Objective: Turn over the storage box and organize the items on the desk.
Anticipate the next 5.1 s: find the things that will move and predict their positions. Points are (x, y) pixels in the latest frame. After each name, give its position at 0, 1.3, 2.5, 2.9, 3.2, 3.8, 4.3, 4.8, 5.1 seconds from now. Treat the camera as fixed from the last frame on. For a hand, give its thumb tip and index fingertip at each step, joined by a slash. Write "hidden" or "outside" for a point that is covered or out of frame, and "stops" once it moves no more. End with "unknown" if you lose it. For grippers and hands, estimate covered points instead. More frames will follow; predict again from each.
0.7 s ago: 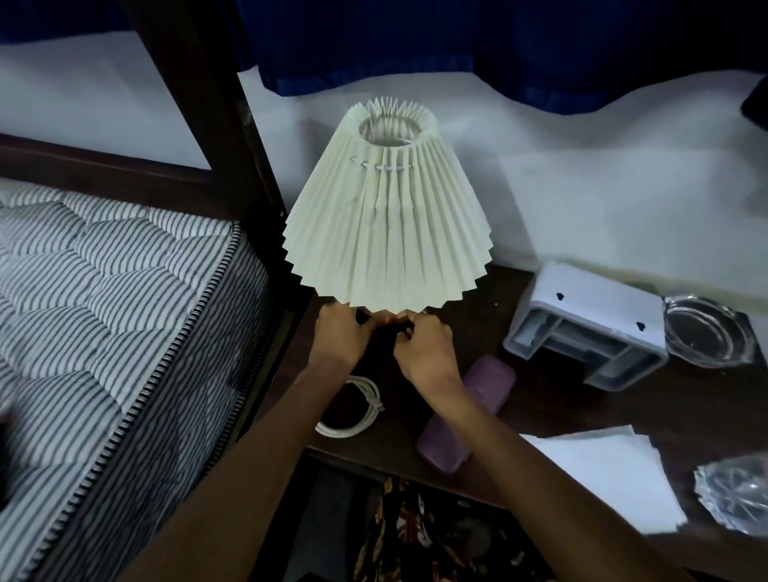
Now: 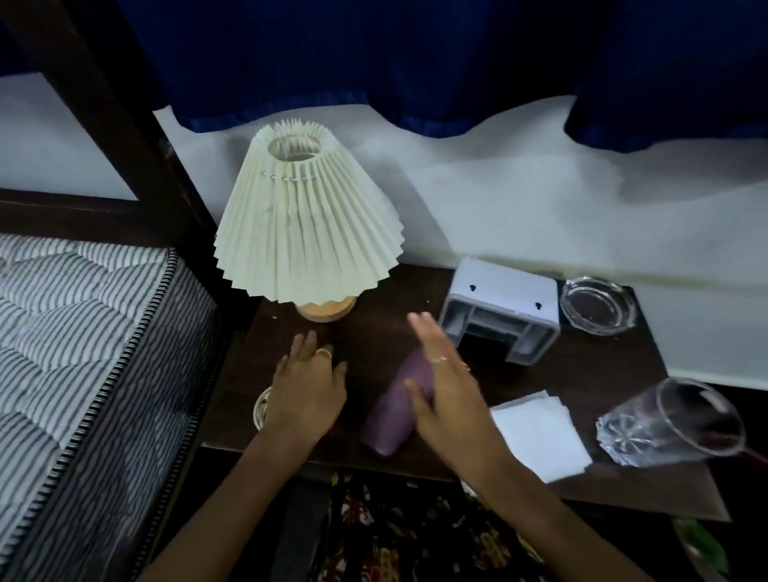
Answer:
gray plastic storage box: (500, 312) (478, 290) (459, 286) stops
stack of white paper napkins: (536, 439) (536, 439) (536, 439) (535, 444) (523, 441) (569, 476) (620, 523) outside (590, 544)
left hand: (342, 358)/(331, 338) (445, 255)/(435, 259) (499, 405)/(499, 376) (503, 454)/(492, 404) (503, 429)/(483, 395) (554, 418)/(537, 391) (572, 509)/(564, 459) (530, 581)/outside (537, 552)/(554, 544)
right hand: (406, 377)/(405, 313) (547, 309)/(537, 281) (581, 475)/(567, 448) (564, 473)/(558, 465) (542, 441)/(537, 439) (582, 445)/(568, 440) (700, 545)/(710, 520) (728, 555)/(749, 574) (714, 485)/(649, 477)

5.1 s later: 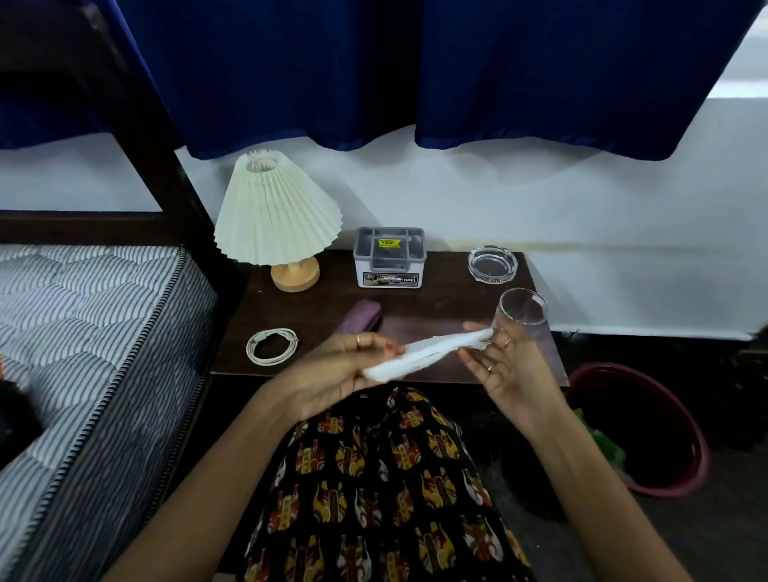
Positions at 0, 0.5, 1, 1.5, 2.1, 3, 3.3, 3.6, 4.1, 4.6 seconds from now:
stack of white paper napkins: (427, 353) (422, 279) (427, 210) (422, 226) stops
clear drinking glass: (518, 314) (518, 314) (518, 314) (518, 314) (518, 314) (508, 320) (510, 273) (497, 229) (492, 242) (493, 236)
left hand: (393, 351)/(406, 352) (387, 314)/(385, 294) (397, 345)/(400, 324) (394, 344)/(396, 324) (397, 346)/(399, 327) (394, 352)/(396, 328) (395, 348)/(396, 327) (394, 348)/(395, 328) (395, 347)/(395, 326) (380, 337)/(383, 314)
right hand: (491, 317)/(467, 324) (430, 281)/(427, 276) (433, 214)/(439, 210) (422, 235)/(424, 239) (412, 247)/(426, 245) (500, 326)/(499, 287) (501, 278)/(507, 243) (487, 234)/(494, 200) (485, 241)/(488, 212) (441, 265)/(446, 236)

